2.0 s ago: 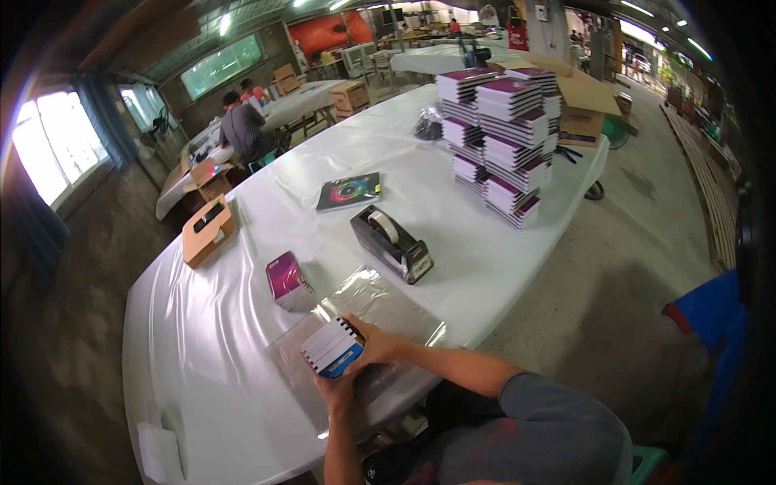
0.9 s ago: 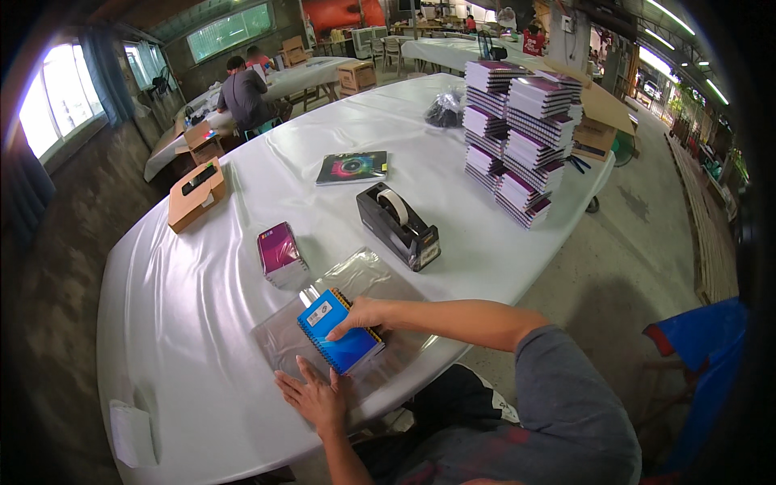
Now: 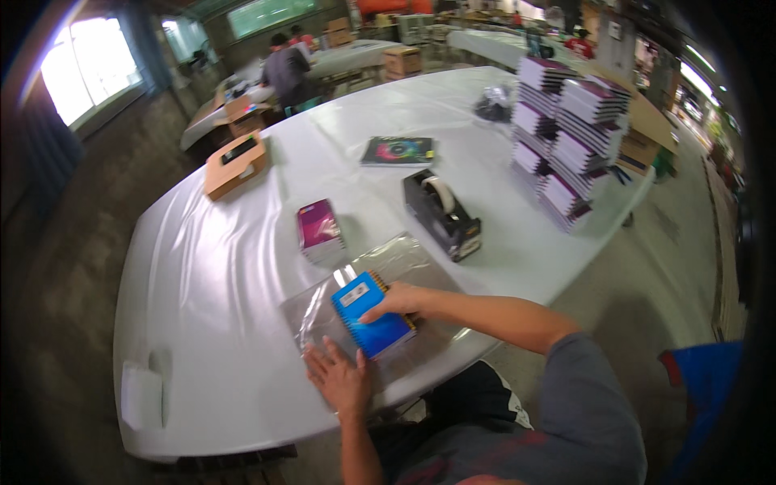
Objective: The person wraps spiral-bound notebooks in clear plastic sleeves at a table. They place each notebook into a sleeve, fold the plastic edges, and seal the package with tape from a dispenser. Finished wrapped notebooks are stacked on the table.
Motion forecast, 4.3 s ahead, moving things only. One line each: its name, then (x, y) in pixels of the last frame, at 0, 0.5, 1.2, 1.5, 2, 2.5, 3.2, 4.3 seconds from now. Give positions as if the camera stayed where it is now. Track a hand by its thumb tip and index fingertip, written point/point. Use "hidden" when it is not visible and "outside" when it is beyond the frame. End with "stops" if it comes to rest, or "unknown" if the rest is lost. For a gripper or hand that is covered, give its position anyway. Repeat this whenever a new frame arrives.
clear plastic wrapping sheet: (376, 318) (376, 318) (371, 324) (372, 319) (374, 313) (382, 311) (391, 309) (398, 316)
left hand: (360, 354)/(323, 342) (351, 353)/(326, 337) (344, 359)/(317, 312) (370, 339)/(335, 293) (406, 334)/(332, 279) (339, 288)/(328, 276) (447, 399)/(435, 370) (379, 337)/(361, 312)
right hand: (367, 323)/(369, 310) (368, 320)/(369, 309) (366, 318)/(374, 309) (363, 317)/(372, 309) (363, 299)/(391, 268) (370, 307)/(390, 270) (367, 312)/(386, 275) (434, 322)/(438, 298)

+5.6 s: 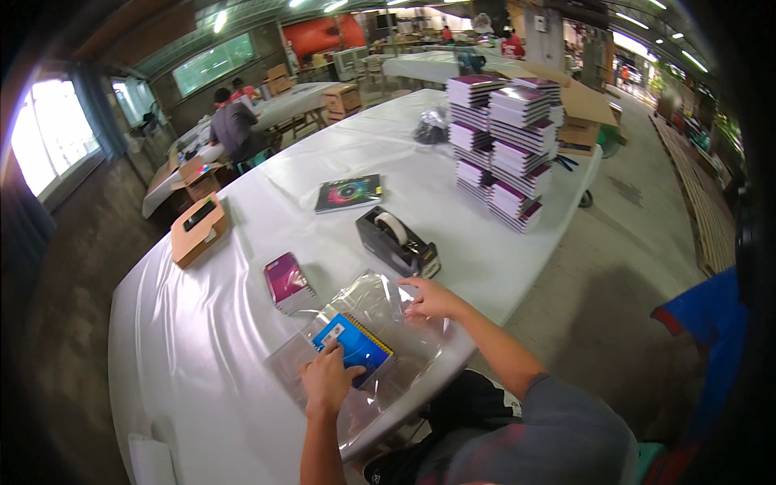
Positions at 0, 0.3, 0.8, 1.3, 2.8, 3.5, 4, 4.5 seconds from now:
clear plastic wrapping sheet: (380, 342) (372, 338) (368, 340) (363, 341) (354, 347) stops
left hand: (361, 370)/(340, 351) (363, 367)/(339, 332) (360, 366)/(350, 309) (366, 366)/(359, 311) (364, 368)/(354, 326) (365, 369)/(353, 348) (366, 376)/(337, 343) (383, 369)/(355, 335)
right hand: (405, 313)/(399, 288) (381, 316)/(393, 310) (357, 322)/(363, 324) (370, 316)/(371, 321) (407, 373)/(397, 373) (372, 343)/(325, 344) (373, 348)/(368, 345) (370, 356)/(364, 353)

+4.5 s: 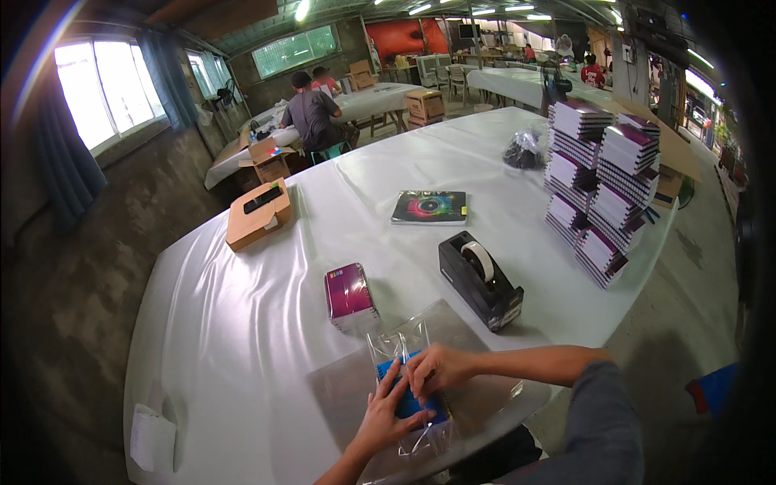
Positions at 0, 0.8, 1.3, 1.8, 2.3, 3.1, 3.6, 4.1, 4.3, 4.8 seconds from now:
stack of spiral notebooks with blue cover: (412, 390) (416, 390) (415, 391) (420, 381) (412, 379) (416, 380) (424, 379) stops
left hand: (434, 417)/(412, 372) (431, 402)/(391, 354) (410, 400)/(406, 375) (413, 397)/(396, 368) (408, 394)/(389, 366) (415, 397)/(394, 364) (425, 396)/(401, 361) (422, 398)/(399, 362) (421, 399)/(398, 361) (422, 397)/(394, 355)
right hand: (424, 399)/(419, 396) (418, 399)/(388, 383) (418, 399)/(360, 359) (506, 290)/(509, 290) (486, 274)/(487, 280) (507, 300)/(512, 297) (525, 290)/(519, 291) (524, 299)/(522, 296) (517, 306)/(511, 301) (400, 384)/(382, 336)

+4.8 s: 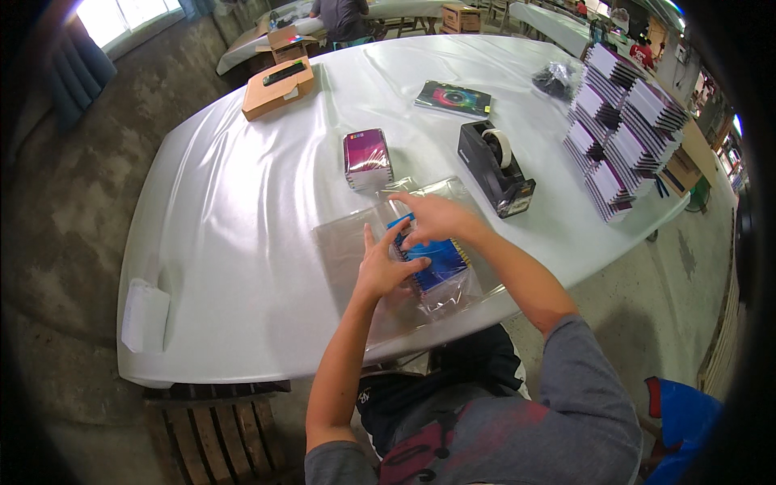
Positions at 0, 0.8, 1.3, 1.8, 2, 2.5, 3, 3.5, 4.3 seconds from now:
stack of spiral notebooks with blue cover: (429, 253) (421, 251) (414, 259) (421, 262) stops
clear plastic wrapping sheet: (430, 257) (421, 251) (414, 259) (421, 268) stops
left hand: (424, 267)/(403, 221) (460, 286)/(358, 237) (445, 285)/(372, 249) (421, 293)/(406, 272) (419, 293)/(418, 268) (434, 316)/(343, 238) (454, 300)/(381, 247) (431, 295)/(382, 271) (415, 309)/(431, 276)
right hand: (405, 248)/(394, 198) (437, 283)/(432, 207) (421, 294)/(426, 230) (447, 300)/(449, 231) (448, 294)/(447, 236) (457, 290)/(457, 197) (448, 299)/(441, 218) (447, 301)/(458, 224) (455, 284)/(433, 258)

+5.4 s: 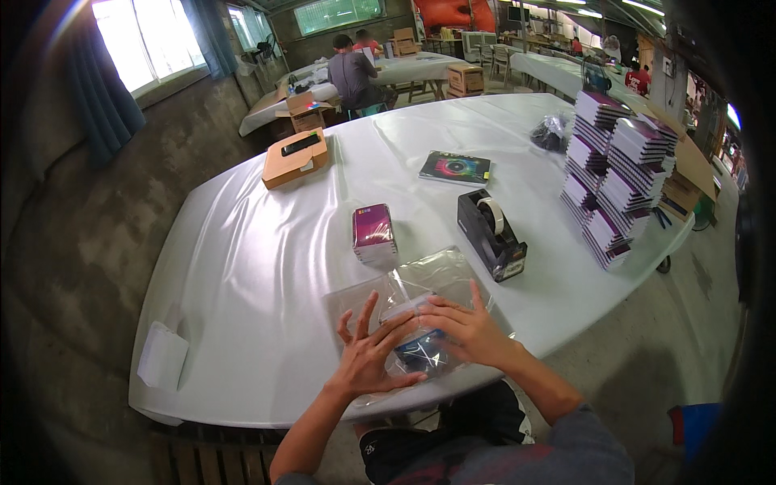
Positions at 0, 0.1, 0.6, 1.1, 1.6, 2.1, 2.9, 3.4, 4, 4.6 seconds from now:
left hand: (425, 376)/(418, 324) (423, 375)/(418, 322) (406, 371)/(418, 326) (401, 373)/(415, 325) (396, 383)/(421, 332) (391, 385)/(424, 339) (412, 328)/(404, 314) (414, 320)/(396, 306) (388, 294)/(395, 288) (398, 315)/(390, 307)
right hand: (439, 341)/(424, 323) (439, 341)/(423, 321) (518, 243)/(521, 246) (523, 235)/(517, 241) (496, 284)/(483, 259) (404, 321)/(382, 263) (434, 329)/(426, 318) (414, 309)/(407, 286) (410, 312)/(405, 296) (412, 309)/(411, 301)

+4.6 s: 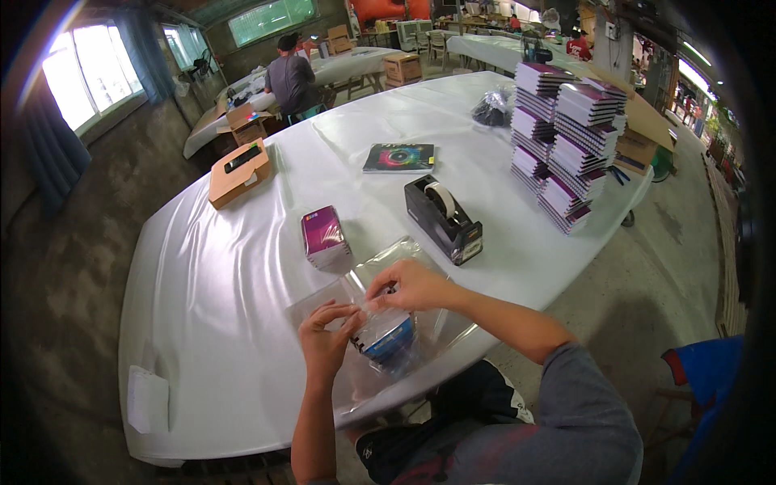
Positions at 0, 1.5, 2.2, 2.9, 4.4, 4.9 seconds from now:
stack of spiral notebooks with blue cover: (383, 335) (384, 327) (381, 329) (382, 322) (387, 314) (350, 347)
clear plastic wrapping sheet: (383, 331) (384, 327) (381, 329) (382, 322) (387, 314) (350, 347)
left hand: (359, 317)/(351, 310) (377, 342)/(377, 334) (377, 348)/(378, 339) (391, 344)/(377, 325) (387, 315)/(345, 257) (376, 369)/(310, 328)
right hand: (372, 309)/(370, 300) (459, 217)/(467, 225) (478, 249)/(472, 251) (412, 324)/(409, 332) (380, 410)/(370, 393) (378, 370)/(357, 308)

